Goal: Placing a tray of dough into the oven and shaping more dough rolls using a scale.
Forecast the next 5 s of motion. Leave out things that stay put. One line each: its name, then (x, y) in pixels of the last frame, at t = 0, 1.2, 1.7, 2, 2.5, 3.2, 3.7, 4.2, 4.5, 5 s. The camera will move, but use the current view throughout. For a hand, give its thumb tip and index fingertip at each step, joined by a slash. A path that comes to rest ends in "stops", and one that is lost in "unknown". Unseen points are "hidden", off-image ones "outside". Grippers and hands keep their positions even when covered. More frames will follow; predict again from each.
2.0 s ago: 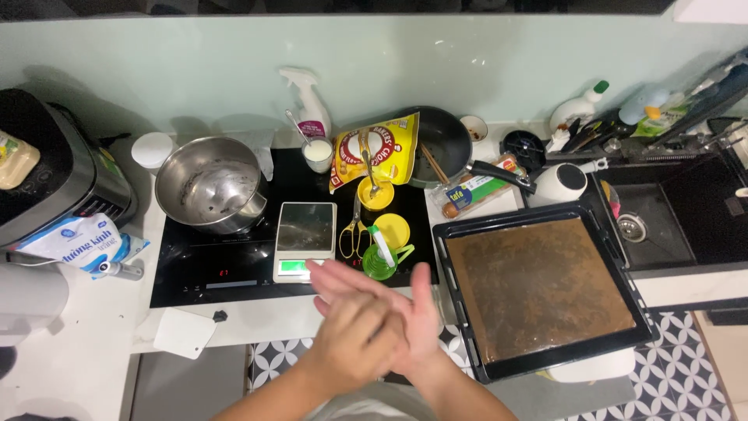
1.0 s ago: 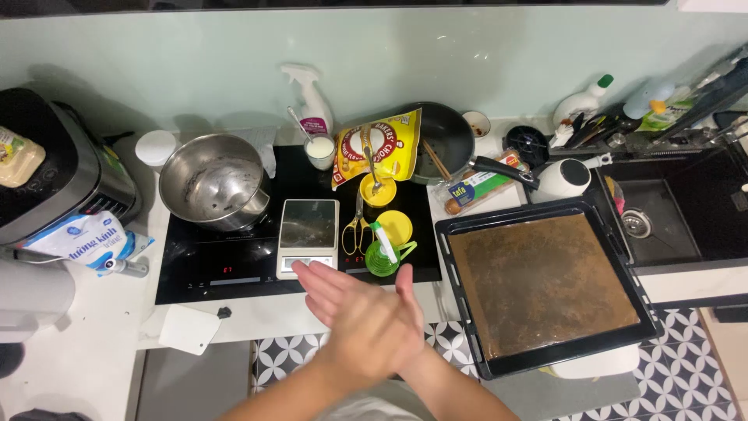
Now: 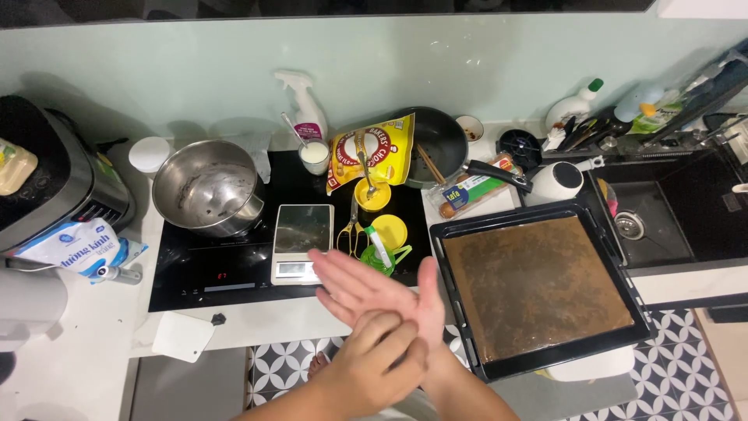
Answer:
dark dough ball: hidden hidden hidden (373, 318) (376, 334) hidden hidden hidden hidden (378, 320)
left hand: (415, 358)/(414, 343) (399, 361)/(403, 319) (403, 347)/(399, 329) (402, 335)/(397, 322) (397, 341)/(395, 323) (404, 341)/(399, 324) (402, 348)/(400, 330) (413, 352)/(403, 336) (415, 347)/(405, 333) (412, 343)/(405, 325)
right hand: (436, 255)/(327, 257) (407, 250)/(314, 265) (408, 259)/(311, 261) (415, 256)/(313, 256) (426, 258)/(322, 257) (417, 259)/(314, 263) (426, 257)/(322, 257) (419, 262)/(316, 263) (421, 258)/(316, 260) (427, 257)/(325, 257)

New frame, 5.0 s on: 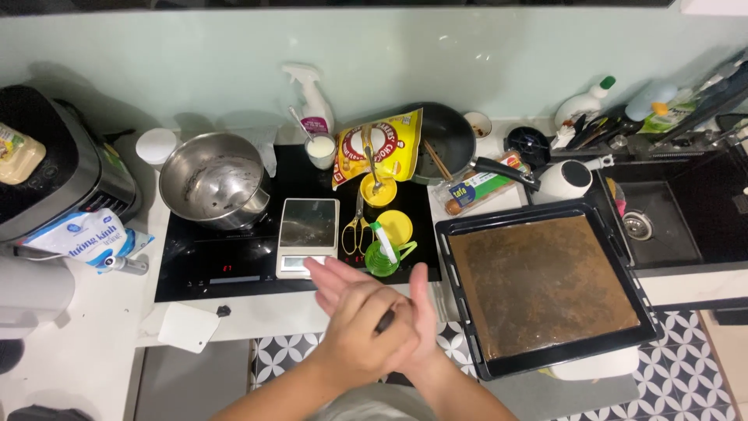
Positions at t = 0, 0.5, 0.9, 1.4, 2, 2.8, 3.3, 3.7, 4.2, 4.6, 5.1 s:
dark dough ball: (385, 320) (400, 346) (389, 318) (392, 317) (395, 315) (476, 297) (482, 254) (482, 253) (483, 253) (476, 252) (476, 252)
white dough scraper: (187, 327) (187, 327) (187, 327) (187, 327) (187, 327) (187, 327) (187, 327) (187, 327) (187, 327) (187, 327) (167, 335)
left hand: (418, 344)/(411, 326) (425, 344)/(418, 327) (425, 342)/(419, 323) (423, 344)/(418, 327) (419, 319)/(411, 287) (485, 306)/(487, 287) (486, 263)/(494, 241) (472, 256)/(504, 250) (485, 265)/(491, 245) (476, 279)/(467, 258) (193, 323)/(162, 348)
right hand: (434, 258)/(332, 257) (446, 260)/(340, 256) (439, 258)/(337, 256) (449, 258)/(346, 254) (433, 250)/(345, 254) (526, 296)/(470, 292) (591, 335)/(535, 314) (563, 325)/(527, 317) (552, 321)/(519, 317) (512, 319)/(498, 320) (243, 333)/(240, 327)

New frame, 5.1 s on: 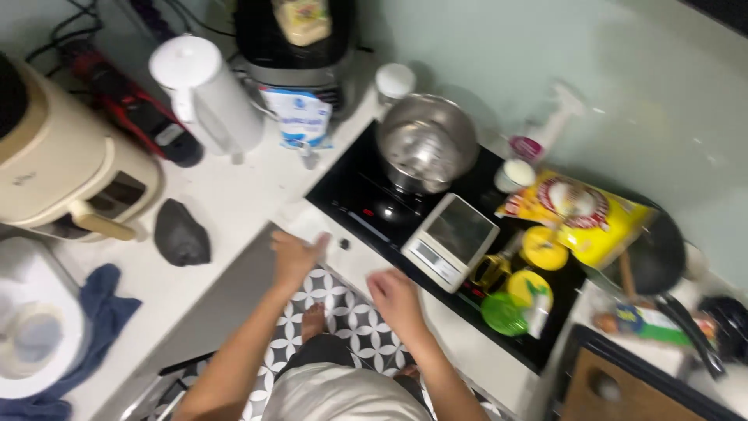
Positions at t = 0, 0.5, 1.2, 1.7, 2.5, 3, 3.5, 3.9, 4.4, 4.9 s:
white dough scraper: (304, 232) (178, 255) (155, 206) (181, 197) (190, 231) (205, 229) (338, 240) (354, 249) (311, 221) (299, 221)
long strip of dark dough: hidden hidden hidden hidden (199, 210) (228, 161) (320, 215) (324, 215) (336, 225) (333, 219)
dark dough ball: hidden hidden hidden hidden hidden hidden hidden (367, 257) (457, 227) (457, 227)
small scrap of dark dough: (344, 243) (261, 233) hidden hidden hidden hidden hidden hidden hidden hidden
left hand: (331, 241)/(297, 240) (173, 252)/(157, 256) (152, 209)/(136, 206) (181, 206)/(166, 195) (184, 244)/(172, 231) (202, 224)/(187, 224) (324, 240)/(322, 224) (336, 260)/(343, 243) (312, 215)/(313, 205) (301, 214)/(299, 203)
right hand: (372, 285)/(372, 278) (253, 233)/(254, 224) (170, 208)/(167, 197) (198, 204)/(196, 195) (212, 196)/(207, 185) (247, 186)/(239, 162) (342, 252)/(356, 239) (367, 254)/(375, 243) (353, 251)/(364, 228) (343, 255)/(349, 239)

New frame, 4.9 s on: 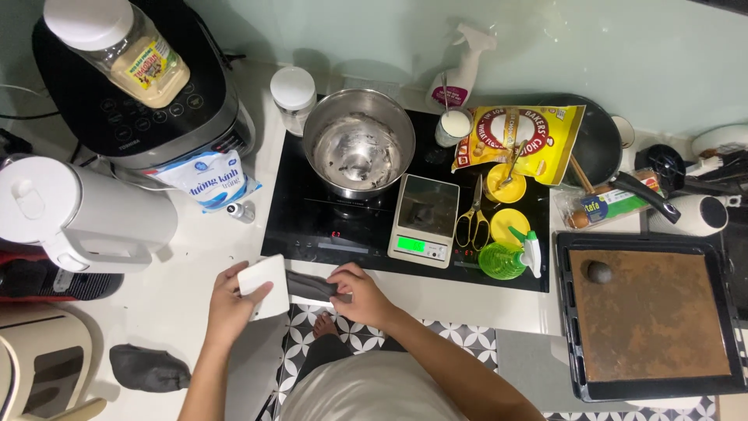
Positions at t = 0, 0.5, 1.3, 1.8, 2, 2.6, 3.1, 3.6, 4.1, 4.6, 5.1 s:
white dough scraper: (265, 287) (324, 298) (324, 316) (320, 289) (311, 298) (327, 294) (314, 303) (318, 301) (328, 292) (291, 279) (286, 272)
long strip of dark dough: (306, 285) (278, 282) stops
left hand: (266, 285)/(256, 274) (326, 297)/(309, 291) (326, 313)/(310, 297) (328, 289)/(312, 289) (316, 296)/(302, 295) (329, 303)/(316, 292) (316, 304)/(297, 293) (319, 306)/(304, 296) (331, 307)/(318, 298) (299, 281)/(273, 272) (409, 245)/(408, 226)
right hand: (331, 301)/(328, 283) (336, 289)/(336, 279) (374, 243)/(373, 227) (337, 287)/(332, 276) (338, 288)/(335, 278) (339, 288)/(337, 278) (407, 223)/(415, 199) (333, 296)/(330, 280) (340, 294)/(335, 289) (382, 248)/(375, 243) (408, 272)/(403, 258)

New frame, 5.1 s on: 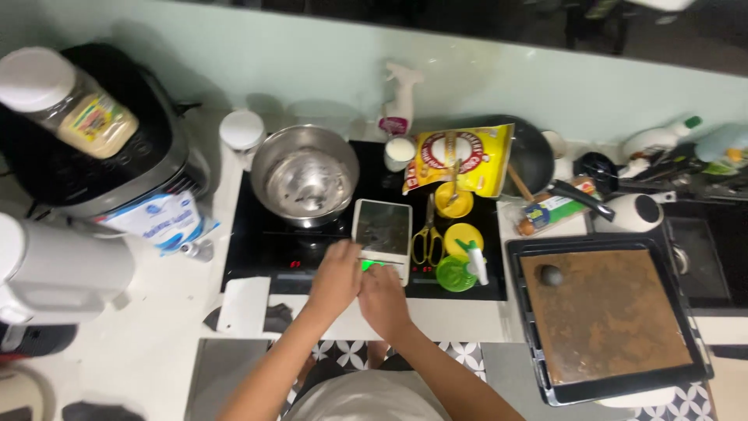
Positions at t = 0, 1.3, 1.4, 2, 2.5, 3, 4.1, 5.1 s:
dark dough ball: (374, 237) hidden hidden hidden (542, 361) hidden hidden hidden
left hand: (358, 263)/(356, 246) (460, 380)/(469, 363) (465, 391)/(474, 373) (541, 392)/(551, 372) (557, 368)/(571, 360) (599, 392)/(607, 383) (602, 400)/(612, 391) outside/(623, 412)
right hand: (362, 290)/(357, 277) (512, 315)/(408, 284) (518, 310)/(408, 281) (603, 306)/(479, 275) (630, 298)/(510, 273) (663, 314)/(538, 278) (665, 340)/(534, 305) (675, 346)/(542, 309)

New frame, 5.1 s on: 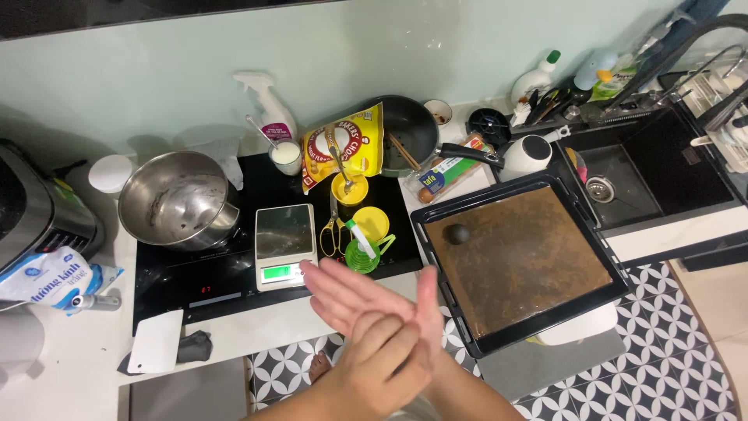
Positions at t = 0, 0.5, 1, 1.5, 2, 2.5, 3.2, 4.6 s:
dark dough ball: hidden hidden (370, 290) (370, 300) (371, 312) (371, 324) (381, 356) hidden
left hand: (416, 358)/(410, 341) (410, 345)/(405, 325) (407, 367)/(346, 240) (391, 338)/(393, 314) (404, 345)/(398, 326) (401, 340)/(390, 328) (407, 347)/(398, 335) (401, 342)/(394, 324)
right hand: (440, 264)/(324, 263) (424, 257)/(315, 263) (409, 228)/(321, 235) (391, 250)/(299, 268) (405, 247)/(304, 257) (409, 255)/(306, 260) (415, 253)/(306, 260) (410, 251)/(300, 266)

